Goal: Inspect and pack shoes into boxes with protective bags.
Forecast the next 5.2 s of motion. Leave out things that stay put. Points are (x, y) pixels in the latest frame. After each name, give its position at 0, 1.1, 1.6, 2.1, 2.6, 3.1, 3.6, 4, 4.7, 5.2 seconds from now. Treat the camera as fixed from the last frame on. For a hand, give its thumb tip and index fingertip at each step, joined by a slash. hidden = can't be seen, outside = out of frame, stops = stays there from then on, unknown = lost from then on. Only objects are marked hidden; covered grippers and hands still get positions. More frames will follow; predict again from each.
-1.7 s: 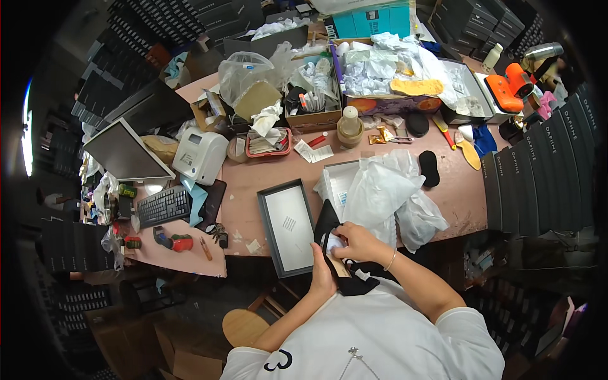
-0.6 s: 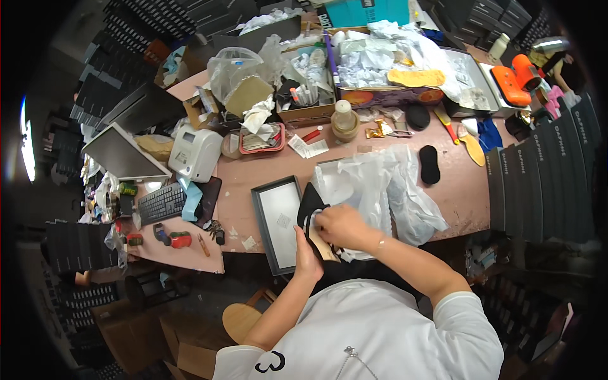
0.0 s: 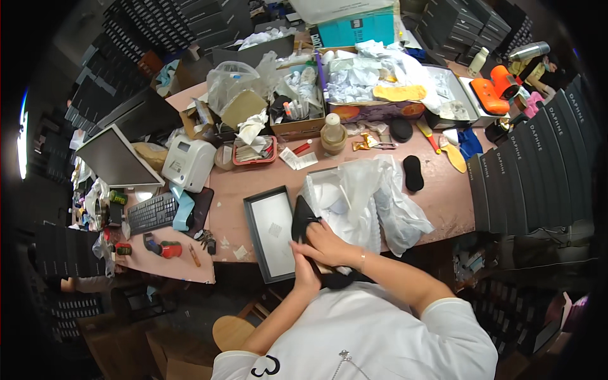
black high-heeled shoe: (306, 233) (304, 265) (306, 247) (310, 255) (309, 241) (304, 259) (306, 228) (321, 241) (285, 214) (274, 217)
white protective shoe bag: (403, 214) (403, 214) (403, 214) (403, 214) (403, 214) (403, 214) (403, 214) (403, 214) (405, 203) (419, 176)
white paper stuffing wad: hidden hidden hidden hidden hidden hidden (320, 238) (318, 232) (291, 220) (272, 210)
white toe-shaping insert: hidden (338, 203) (316, 236) (304, 241) (305, 225) (299, 241) hidden hidden hidden hidden
white toe-shaping insert: hidden hidden (332, 198) (324, 220) (316, 242) (298, 248) hidden hidden hidden hidden
left hand: (291, 240)/(312, 234) (283, 229)/(301, 222) (282, 243)/(309, 236) (304, 250)/(312, 248) (297, 232)/(316, 233) (297, 253)/(307, 252) (297, 236)/(311, 233) (309, 237)/(315, 231) (305, 223)/(293, 204) (350, 230)/(348, 206)
right hand: (306, 241)/(310, 226) (331, 236)/(324, 224) (337, 245)/(335, 242) (337, 210)/(334, 200) (326, 242)/(320, 234) (326, 226)/(322, 203) (327, 237)/(321, 223) (324, 242)/(323, 231) (385, 228)/(394, 209) (410, 208)/(405, 204)

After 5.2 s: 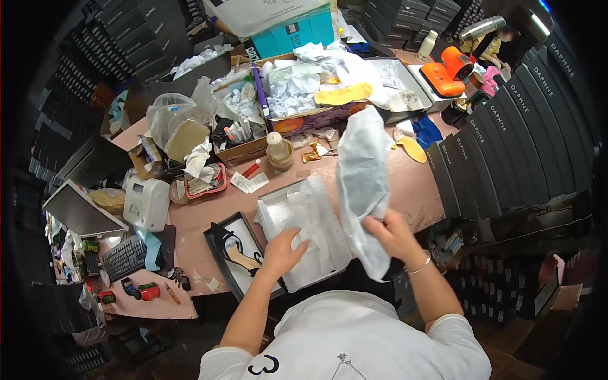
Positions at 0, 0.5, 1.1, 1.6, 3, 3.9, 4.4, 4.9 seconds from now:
black high-heeled shoe: (363, 180) (332, 221) (296, 264) (344, 173) (286, 277) (288, 278) (272, 264) (272, 266)
white protective shoe bag: (364, 190) (260, 262) (258, 287) (298, 221) (282, 224) stops
white paper stuffing wad: hidden hidden hidden (359, 183) (277, 258) (283, 270) (289, 259) (294, 247)
left hand: (309, 249)/(303, 226) (245, 276)/(250, 264) (209, 270)/(227, 262) (299, 239)/(301, 233) (258, 269)/(284, 257) (258, 273)/(284, 262) (248, 259)/(275, 251) (247, 260)/(271, 252)
right hand: (362, 222)/(357, 217) (262, 263)/(259, 256) (304, 270)/(306, 251) (375, 202)/(374, 203) (286, 263)/(284, 255) (287, 282)/(284, 266) (291, 247)/(290, 243) (289, 259)/(288, 242)

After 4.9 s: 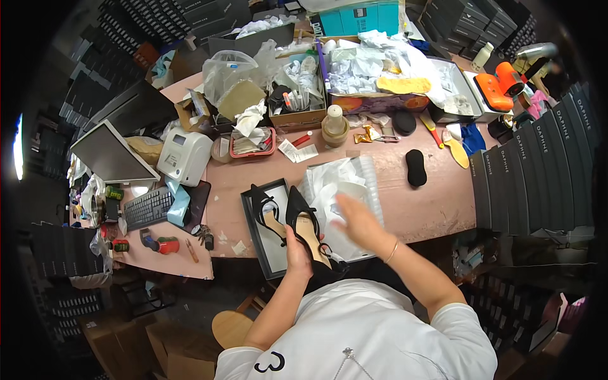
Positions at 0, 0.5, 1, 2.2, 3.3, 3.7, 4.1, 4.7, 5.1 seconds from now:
black high-heeled shoe: (309, 236) (305, 247) (311, 250) (317, 246) (306, 246) (330, 247) (344, 224) (343, 217) (334, 222)
white paper stuffing wad: (334, 221) (341, 210) (341, 210) (341, 210) (340, 213) (328, 229) (337, 218) (348, 204) (343, 202)
white toe-shaping insert: (351, 191) (351, 191) (351, 191) (312, 239) (302, 232) hidden hidden hidden hidden
left hand: (285, 225)/(310, 222) (277, 216)/(293, 217) (288, 213)/(300, 214) (320, 245)/(317, 237) (289, 238)/(316, 237) (318, 237)/(348, 245) (275, 235)/(278, 220) (276, 237)/(284, 228) (284, 244)/(297, 246)
right hand: (329, 231)/(332, 214) (281, 255)/(288, 232) (288, 257)/(299, 240) (332, 230)/(336, 224) (339, 225)/(338, 212) (326, 232)/(328, 205) (346, 208)/(340, 190) (354, 237)/(344, 230) (340, 248)/(325, 244)

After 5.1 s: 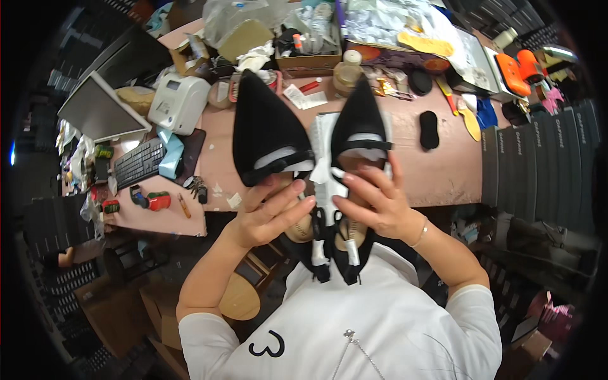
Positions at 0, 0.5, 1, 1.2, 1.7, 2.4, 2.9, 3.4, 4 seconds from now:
black high-heeled shoe: (280, 171) (292, 190) (295, 179) (292, 180) (325, 168) (367, 136) (313, 188) (293, 175) (293, 175)
black high-heeled shoe: (358, 176) (345, 206) (336, 184) (335, 185) (373, 135) (373, 135) (373, 135) (357, 155) (366, 171)
black oval sponge: (429, 130) (429, 130) (429, 130) (429, 130) (429, 130) (409, 84) (323, 156) (387, 184) (421, 165)
white paper stuffing wad: (362, 155) (328, 168) (343, 170) (348, 170) (359, 172) hidden hidden hidden (368, 202)
left hand: (291, 199)/(309, 202) (293, 211)/(307, 196) (300, 204)/(306, 196) (298, 203)/(305, 194) (322, 169)/(323, 171) (377, 157)/(371, 155) (320, 185)/(317, 173) (352, 164)/(345, 156) (347, 165)/(362, 159)
right hand: (354, 207)/(339, 201) (340, 224)/(326, 206) (336, 202)/(327, 200) (336, 203)/(328, 202) (398, 143)/(408, 134) (413, 103)/(410, 84) (340, 182)/(322, 166) (393, 192)/(391, 174) (428, 164)/(426, 149)

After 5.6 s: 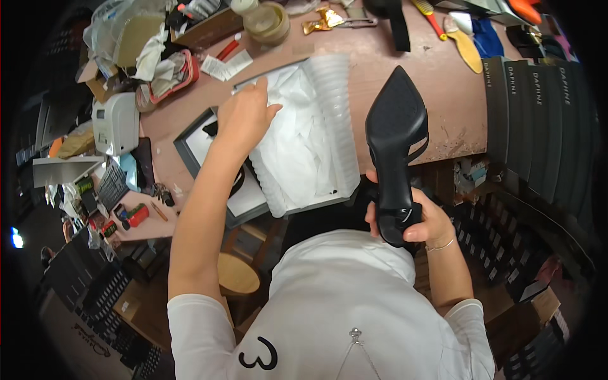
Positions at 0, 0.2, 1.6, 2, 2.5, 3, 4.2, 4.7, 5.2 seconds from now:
black high-heeled shoe: (235, 180) (235, 180) (235, 180) (235, 180) (237, 145) (222, 157) (432, 158) (320, 252) (321, 267)
black high-heeled shoe: (396, 157) (432, 179) (310, 257) (381, 168) (416, 96) stops
white protective shoe bag: (295, 133) (278, 115) (256, 164) (368, 156) (420, 104) (413, 94) stops
white protective shoe bag: hidden hidden hidden (270, 150) (270, 150) (270, 150) (282, 74) (265, 119) (262, 138)
left hand: (272, 108)/(263, 85) (217, 74)/(228, 57) (272, 238)/(281, 221) (359, 276)/(382, 280) (237, 163)/(221, 144) (231, 192)/(225, 175) (280, 132)/(263, 138) (254, 176)/(232, 148) (268, 169)/(262, 156)
right hand: (401, 242)/(366, 190) (409, 260)/(389, 185) (349, 297)/(311, 227) (358, 174)/(368, 142) (391, 172)/(393, 154) (276, 239)/(242, 209) (459, 218)/(410, 176) (373, 331)/(329, 263) (355, 338)/(326, 283)

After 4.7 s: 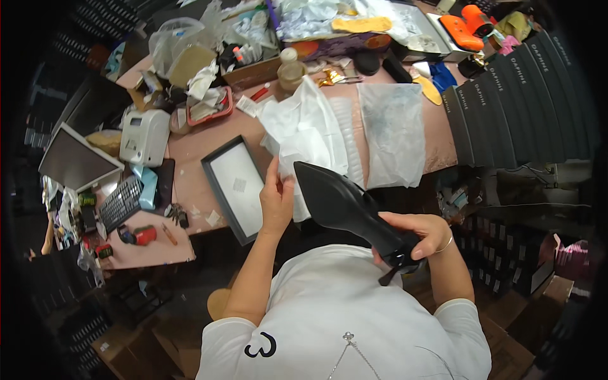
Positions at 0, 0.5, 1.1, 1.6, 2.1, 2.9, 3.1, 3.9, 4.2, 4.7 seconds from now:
black high-heeled shoe: (353, 214) (349, 243) (384, 226) (352, 189) (337, 128) (311, 150) (298, 165) hidden hidden hidden
black high-heeled shoe: (391, 128) (391, 128) (391, 128) (391, 128) (391, 128) (391, 128) (391, 128) (388, 143) (396, 134) (379, 167)
white protective shoe bag: (392, 135) (392, 135) (392, 135) (392, 135) (392, 135) (392, 135) (392, 135) (390, 140) (396, 136) (375, 167)
white protective shoe bag: (302, 133) (302, 143) (349, 183) (367, 206) (348, 153) (307, 151) (304, 156) (330, 127) stops
white ribbed foam sheet: (350, 138) (350, 138) (350, 138) (350, 138) (350, 138) (350, 138) (350, 138) (333, 157) (329, 153) (325, 128)
left hand: (290, 177)/(274, 155) (306, 164)/(302, 154) (342, 188)/(340, 178) (389, 267)/(402, 258) (343, 241)/(339, 206) (289, 202)/(282, 197) (289, 221)/(299, 221) (322, 173)/(314, 147) (326, 177)/(312, 151) (345, 156)/(359, 160)
right hand: (415, 259)/(364, 216) (399, 291)/(361, 244) (421, 234)/(385, 225) (363, 224)/(344, 192) (312, 173)/(313, 142) (311, 178)/(312, 163) (312, 194)/(310, 179) (411, 188)/(427, 168) (429, 154)/(427, 141) (348, 240)/(332, 231)

